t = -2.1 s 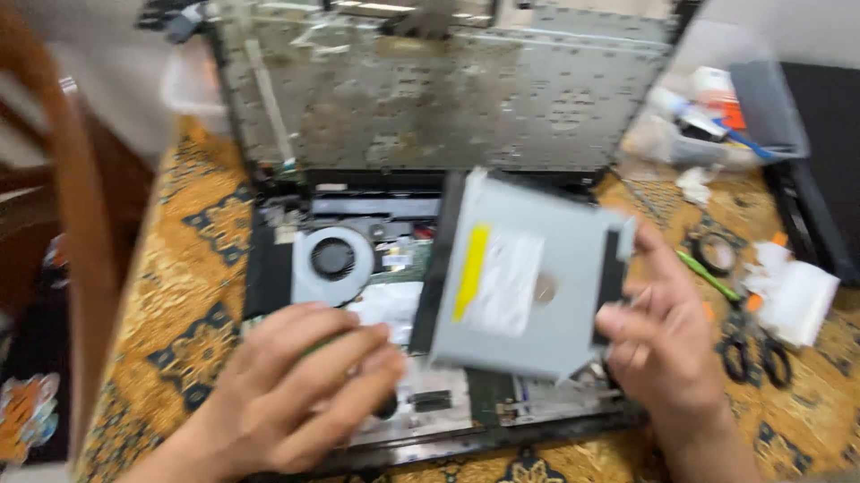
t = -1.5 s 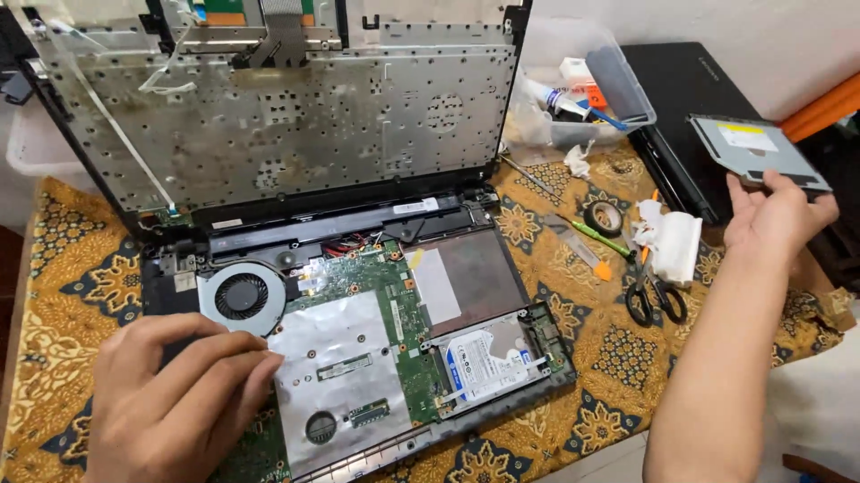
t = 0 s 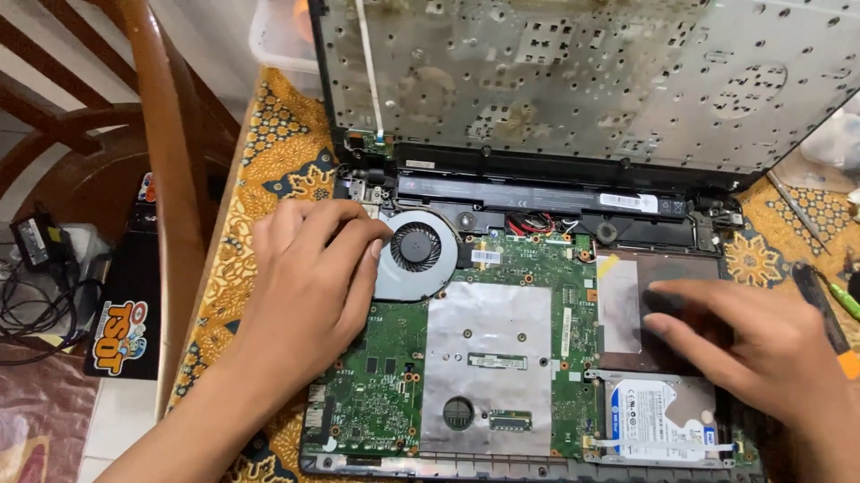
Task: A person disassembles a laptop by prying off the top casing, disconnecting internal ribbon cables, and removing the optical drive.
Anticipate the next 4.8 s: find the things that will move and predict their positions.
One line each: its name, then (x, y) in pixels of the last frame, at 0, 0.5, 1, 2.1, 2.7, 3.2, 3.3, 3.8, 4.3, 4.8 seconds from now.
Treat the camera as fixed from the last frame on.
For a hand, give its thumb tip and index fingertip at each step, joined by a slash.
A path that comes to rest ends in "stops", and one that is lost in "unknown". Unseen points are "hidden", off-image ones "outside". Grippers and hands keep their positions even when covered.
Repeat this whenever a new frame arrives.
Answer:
left hand: (374, 246)/(384, 237) (394, 248)/(408, 227) (408, 245)/(411, 223) (334, 261)/(397, 227) (268, 250)/(325, 210) (284, 241)/(340, 204) (302, 240)/(352, 213) (340, 259)/(392, 258) (439, 377)/(460, 378) (449, 382)/(439, 385)
right hand: (658, 326)/(662, 293) (638, 334)/(647, 299) (637, 337)/(647, 300) (660, 345)/(672, 317) (673, 347)/(686, 324) (669, 342)/(683, 319) (662, 339)/(674, 317) (643, 332)/(651, 299) (639, 324)/(645, 291) (638, 324)/(645, 291)

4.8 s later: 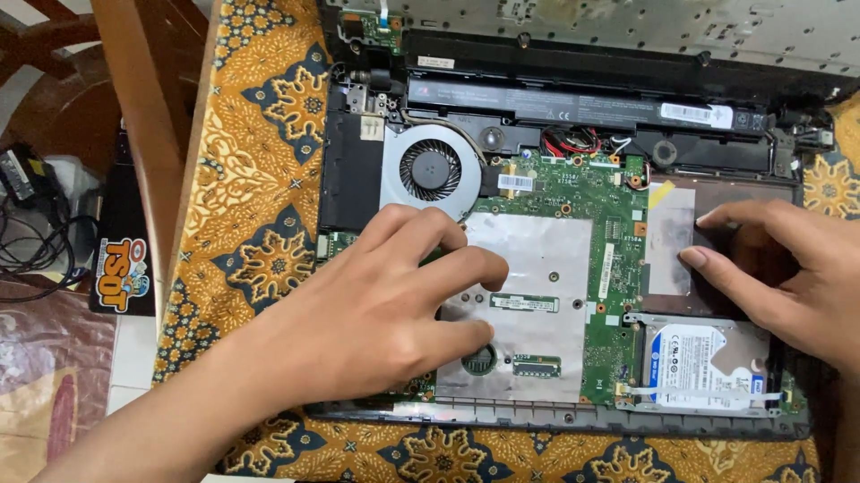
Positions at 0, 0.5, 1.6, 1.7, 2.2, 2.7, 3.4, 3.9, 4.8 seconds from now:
left hand: (481, 320)/(470, 323) (496, 349)/(499, 355) (497, 351)/(504, 356) (495, 350)/(501, 354) (497, 343)/(494, 352) (496, 344)/(495, 352) (497, 339)/(496, 349) (496, 339)/(499, 343) (490, 350)/(498, 355)
right hand: (692, 259)/(703, 220) (694, 266)/(705, 219) (573, 403)/(577, 375) (570, 401)/(572, 371) (573, 399)/(564, 362) (574, 402)/(569, 364) (577, 403)/(564, 359) stops

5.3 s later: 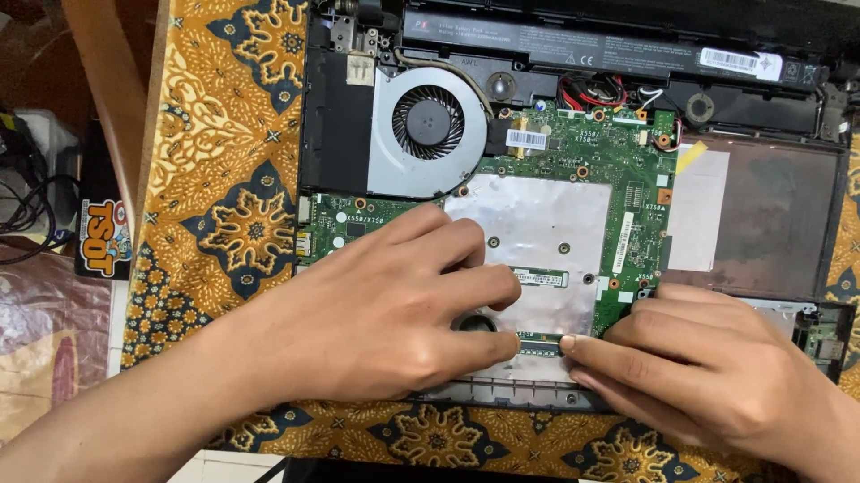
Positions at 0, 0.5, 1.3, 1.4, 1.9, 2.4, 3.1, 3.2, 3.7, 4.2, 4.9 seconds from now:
left hand: (491, 330)/(502, 334) (491, 333)/(505, 335) (364, 188)/(426, 192) (365, 188)/(428, 191) (435, 268)/(486, 263) (582, 420)/(636, 370) (600, 439)/(683, 383) (606, 447)/(687, 379) (618, 442)/(683, 376) (617, 438)/(665, 380) (610, 457)/(560, 367)
right hand: (578, 379)/(569, 341) (588, 388)/(577, 349) (748, 274)/(755, 246) (747, 271)/(757, 243) (733, 300)/(741, 259) (743, 303)/(751, 265) (831, 320)/(810, 261) outside/(834, 259) (838, 324)/(813, 252) (828, 316)/(822, 243) (724, 416)/(678, 380)

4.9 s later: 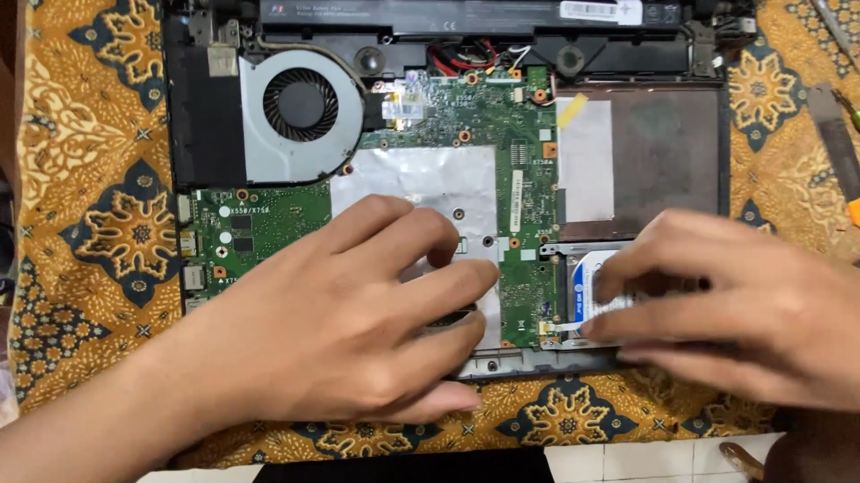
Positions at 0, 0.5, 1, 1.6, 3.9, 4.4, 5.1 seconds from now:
left hand: (494, 398)/(447, 319) (480, 373)/(427, 313) (480, 391)/(453, 318) (496, 414)/(516, 320) (194, 262)/(252, 277) (230, 279)/(268, 284) (172, 248)/(263, 213)
right hand: (634, 351)/(589, 323) (613, 363)/(571, 331) (601, 364)/(563, 332) (631, 356)/(597, 321) (701, 251)/(703, 186) (677, 249)/(673, 196) (676, 244)/(672, 200)

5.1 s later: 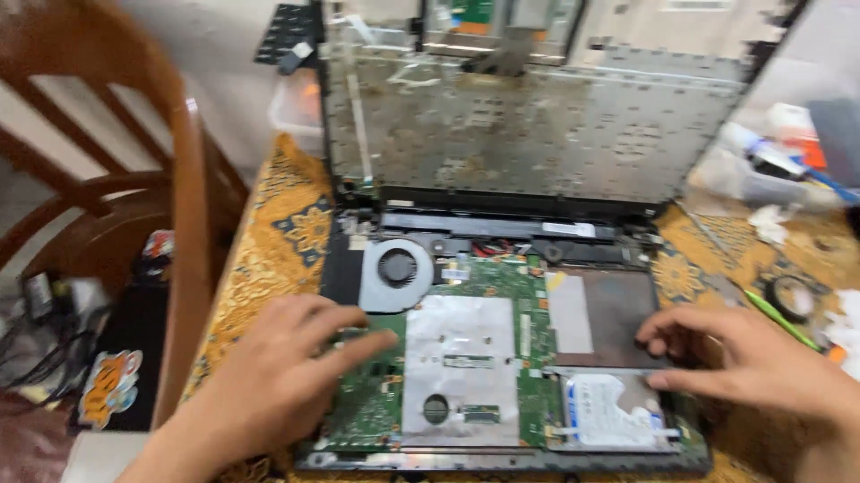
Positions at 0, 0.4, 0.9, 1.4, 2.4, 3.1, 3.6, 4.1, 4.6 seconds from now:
small clear plastic cup with hinged lid: hidden hidden hidden (775, 171) (502, 374) (500, 354) (492, 349) (494, 352) (497, 364)
left hand: (327, 355)/(388, 336) (408, 303)/(439, 249) (451, 305)/(468, 277) (461, 312)/(479, 283) (495, 396)/(514, 350) (503, 424)/(504, 334) (501, 395)/(507, 329) (498, 397)/(509, 333) (498, 401)/(498, 356)
right hand: (652, 383)/(644, 350) (811, 165)/(805, 156) (760, 173)/(731, 159) (785, 197)/(797, 142) (521, 403)/(530, 358) (521, 388)/(536, 363) (525, 380)/(539, 347) (527, 383)/(539, 352) (540, 416)/(538, 383)

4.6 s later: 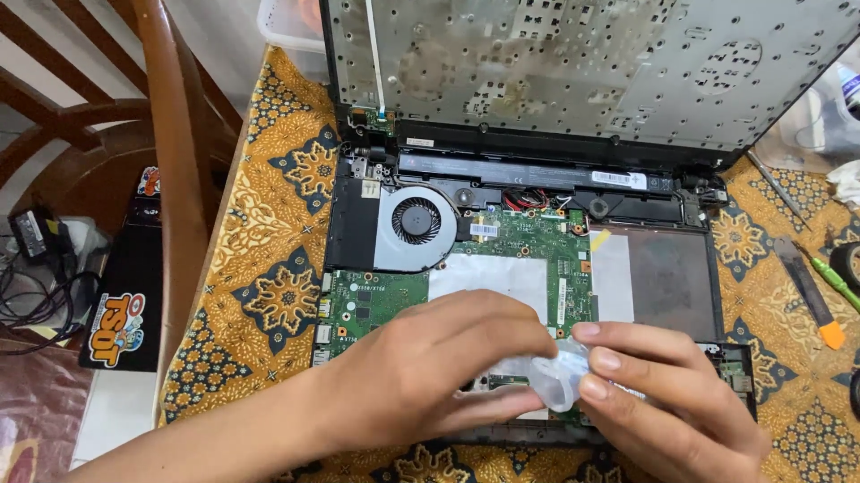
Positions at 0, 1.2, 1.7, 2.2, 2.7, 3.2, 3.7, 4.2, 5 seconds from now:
small clear plastic cup with hinged lid: (559, 374) (579, 353) (620, 306) (704, 251) (679, 298) stops
loose white ribbon cable with blue tips: hidden (566, 344) (571, 328) (479, 412) (510, 388) (514, 361) (557, 363) (631, 338) (615, 285)
left hand: (539, 399)/(543, 347) (546, 366)/(539, 318) (508, 319)/(516, 310) (506, 343)/(502, 330) (523, 342)/(517, 333) (513, 314)/(494, 325) (458, 250)/(455, 252) outside outside
right hand: (580, 408)/(585, 374) (572, 357)/(608, 355) (610, 311)/(658, 297) (702, 267)/(709, 211) (546, 401)/(528, 327) (516, 417)/(511, 390) (554, 387)/(550, 368) (583, 344)/(577, 333) (559, 318)/(574, 329)

